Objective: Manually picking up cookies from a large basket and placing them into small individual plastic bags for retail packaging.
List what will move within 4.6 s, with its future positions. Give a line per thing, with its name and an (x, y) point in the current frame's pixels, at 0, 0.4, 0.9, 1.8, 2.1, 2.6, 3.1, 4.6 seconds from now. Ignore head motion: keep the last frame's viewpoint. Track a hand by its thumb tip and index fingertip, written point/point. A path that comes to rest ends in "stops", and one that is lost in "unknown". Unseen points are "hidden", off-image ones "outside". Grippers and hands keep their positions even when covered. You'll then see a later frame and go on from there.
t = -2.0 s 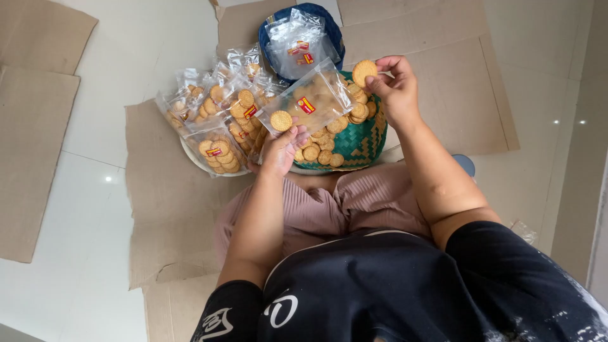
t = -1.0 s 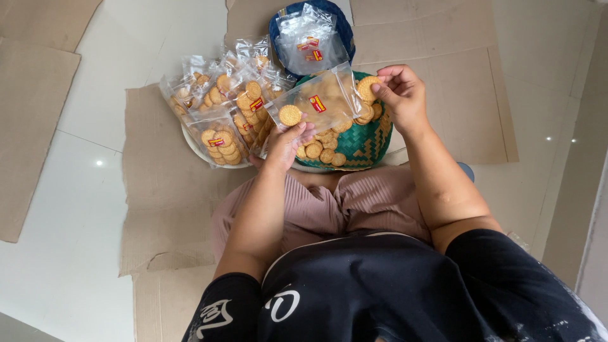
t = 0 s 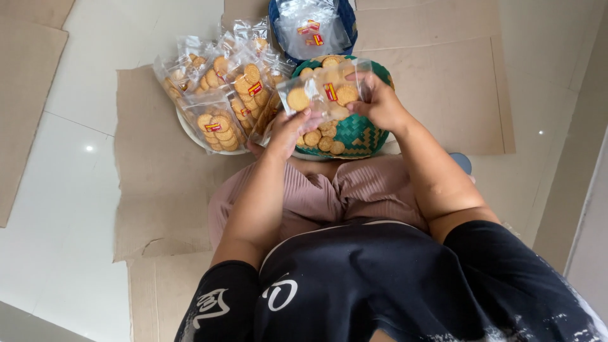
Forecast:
clear plastic cookie bag with red label: (325, 94) (328, 93) (325, 96) (325, 101) (322, 108) (334, 136) (341, 114) (321, 96)
round golden cookie: (347, 94) (340, 99) (329, 104) (314, 113) (305, 118) (333, 156) (330, 141) (300, 122)
left hand: (308, 109)/(310, 105) (304, 111)/(302, 106) (297, 111)/(294, 108) (296, 101)/(304, 101) (295, 107)/(303, 107) (331, 145)/(331, 137) (327, 133)/(327, 121) (294, 108)/(293, 112)
right hand: (347, 106)/(346, 77) (348, 110)/(342, 82) (339, 113)/(340, 92) (336, 117)/(325, 103) (339, 131)/(323, 115) (346, 134)/(346, 133) (352, 102)/(360, 103) (340, 153)/(346, 141)

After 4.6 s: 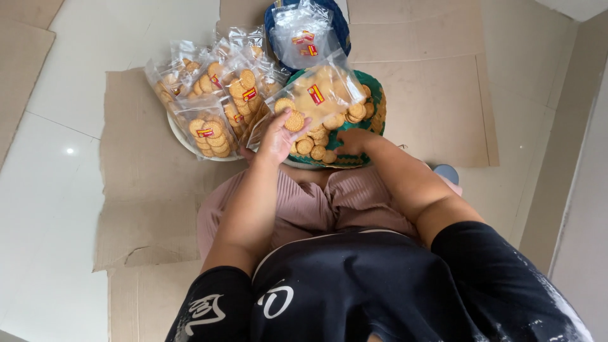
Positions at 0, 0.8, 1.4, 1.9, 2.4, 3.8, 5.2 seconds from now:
clear plastic cookie bag with red label: (315, 96) (337, 105) (313, 89) (316, 95) (318, 100) (329, 102) (334, 104)
round golden cookie: (295, 121) (311, 124) (293, 115) (294, 118) (295, 121) (306, 121) (320, 128)
round golden cookie: hidden hidden hidden (395, 65) (374, 79) (322, 108) (328, 110)
left hand: (289, 107)/(287, 111) (308, 111)/(314, 106) (286, 101)/(292, 94) (289, 107)/(293, 97) (290, 109)/(296, 101) (314, 110)/(306, 101) (329, 122)/(323, 113)
right hand: (333, 153)/(339, 142) (329, 154)/(325, 141) (369, 91)/(367, 84) (401, 71)/(413, 60) (383, 84)/(387, 71) (339, 121)/(339, 101) (344, 105)/(344, 100)

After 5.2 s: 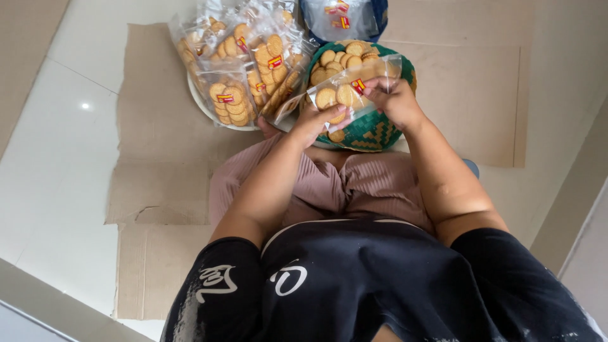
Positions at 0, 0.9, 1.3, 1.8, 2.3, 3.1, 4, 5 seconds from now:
clear plastic cookie bag with red label: (354, 89) (354, 90) (357, 83) (339, 88) (338, 93) (347, 104) (342, 99) (350, 88)
round golden cookie: (336, 114) (332, 110) (330, 100) hidden hidden (327, 126) (324, 122) (323, 111)
round golden cookie: (347, 95) (347, 93) (348, 86) hidden hidden (341, 111) (332, 102) (330, 90)
left hand: (348, 108)/(342, 99) (324, 106)/(334, 100) (319, 98)/(346, 104) (345, 154)/(342, 137) (349, 156)/(348, 136) (329, 113)/(330, 107) (333, 114)/(326, 102) (336, 99)/(330, 93)
right hand: (365, 92)/(365, 87) (369, 89)/(366, 90) (374, 82)/(370, 85) (347, 101)/(343, 95) (344, 103)/(340, 96) (384, 110)/(374, 104) (350, 113)/(350, 94) (322, 147)/(325, 140)

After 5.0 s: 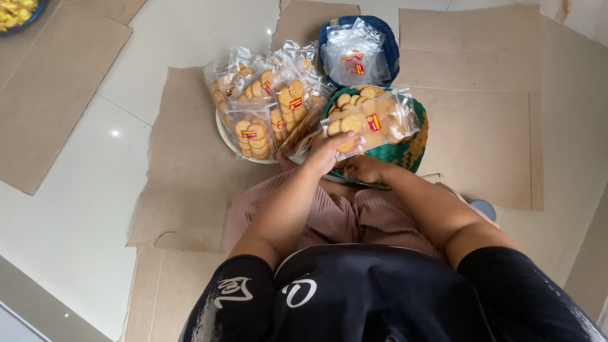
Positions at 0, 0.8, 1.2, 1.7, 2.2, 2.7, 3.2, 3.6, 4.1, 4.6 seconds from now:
clear plastic cookie bag with red label: (371, 123) (370, 121) (370, 117) (363, 113) (350, 105) (348, 110) (352, 116) (352, 119) (356, 123) (357, 128)
round golden cookie: (345, 143) (344, 141) (344, 139) (338, 136) (325, 130) (324, 134) (326, 137) (328, 138) (329, 141) (332, 144)
round golden cookie: (351, 124) (351, 123) (351, 119) (344, 116) (330, 109) (329, 113) (333, 117) (334, 119) (336, 122) (340, 125)
round golden cookie: hidden hidden hidden hidden (446, 103) (436, 95) (412, 102) (411, 108) (387, 123) (368, 136)
left hand: (357, 132)/(351, 128) (357, 133)/(351, 124) (357, 128)/(351, 121) (347, 122)/(344, 119) (332, 115)/(327, 114) (329, 121)/(326, 119) (333, 124)/(328, 119) (331, 128)/(333, 122) (337, 130)/(331, 124) (341, 131)/(337, 127)
right hand: (341, 177)/(345, 171) (361, 148)/(356, 139) (344, 151)/(348, 133) (346, 161)/(358, 156) (450, 103)/(449, 101) (440, 100)/(442, 94) (416, 103)/(427, 98) (417, 108)/(424, 103) (396, 117)/(395, 110) (378, 145)/(372, 126)

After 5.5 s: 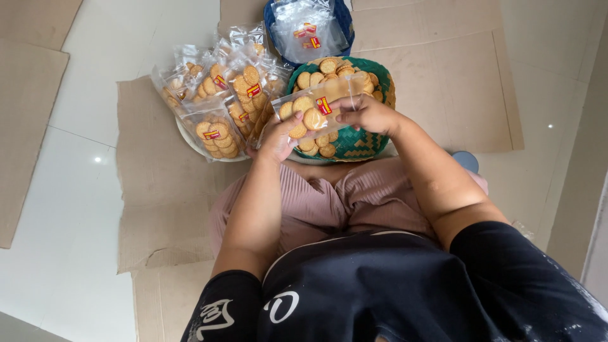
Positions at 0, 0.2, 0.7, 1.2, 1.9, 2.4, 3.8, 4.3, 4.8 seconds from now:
clear plastic cookie bag with red label: (320, 107) (319, 111) (311, 97) (313, 101) (308, 100) (309, 104) (323, 107) (321, 108) (336, 117)
round golden cookie: (297, 129) (297, 132) (290, 124) (292, 129) (287, 127) (287, 130) (302, 131) (302, 134) (316, 144)
round golden cookie: (303, 105) (303, 108) (292, 99) (295, 104) (289, 103) (291, 105) (306, 107) (305, 109) (318, 122)
round golden cookie: (313, 119) (311, 122) (303, 112) (305, 116) (299, 115) (300, 118) (316, 121) (317, 123) (331, 132)
round golden cookie: hidden hidden hidden hidden (378, 65) (358, 80) (330, 103) (326, 104) (332, 114)
left hand: (303, 112)/(299, 107) (306, 113)/(301, 105) (291, 110)/(290, 100) (299, 111)/(289, 103) (288, 114)/(287, 105) (289, 117)/(288, 107) (311, 119)/(302, 109) (310, 120)/(302, 110) (295, 114)/(313, 112)
right hand: (339, 120)/(328, 109) (343, 126)/(324, 112) (359, 82)/(360, 82) (319, 150)/(314, 138) (382, 71)/(385, 61) (366, 79)/(365, 69) (342, 106)/(340, 92) (338, 109)/(339, 93) (353, 111)/(346, 103)

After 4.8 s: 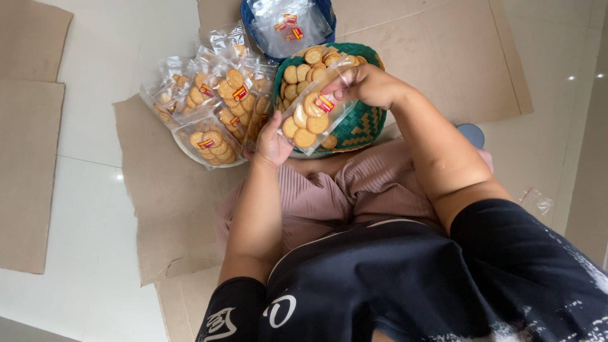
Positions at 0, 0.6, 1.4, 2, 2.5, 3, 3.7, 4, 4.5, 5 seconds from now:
clear plastic cookie bag with red label: (320, 106) (302, 104) (290, 101) (307, 110) (313, 116) (310, 122) (310, 124) (323, 96) (325, 90) (337, 59)
round golden cookie: (317, 123) (311, 119) (304, 114) (314, 125) (315, 130) hidden hidden hidden hidden hidden
round golden cookie: (315, 105) (296, 109) (288, 107) (301, 116) (304, 121) hidden hidden hidden hidden hidden
round golden cookie: hidden hidden hidden (352, 46) (328, 78) (319, 117) hidden hidden hidden hidden
left hand: (278, 110)/(297, 104) (296, 117)/(299, 105) (300, 114)/(291, 102) (309, 126)/(308, 112) (311, 133)/(310, 117) (313, 138)/(310, 124) (314, 135)/(299, 107) (299, 148)/(285, 126) (305, 159)/(286, 169) (315, 198)/(292, 196)
right hand: (336, 98)/(327, 90) (341, 55)/(339, 49) (333, 106)/(331, 102) (370, 39)/(360, 38) (334, 78)/(331, 70) (325, 119)/(323, 108) (326, 119)/(326, 118) (341, 94)/(343, 92) (348, 87)/(344, 87) (358, 61)/(354, 61)

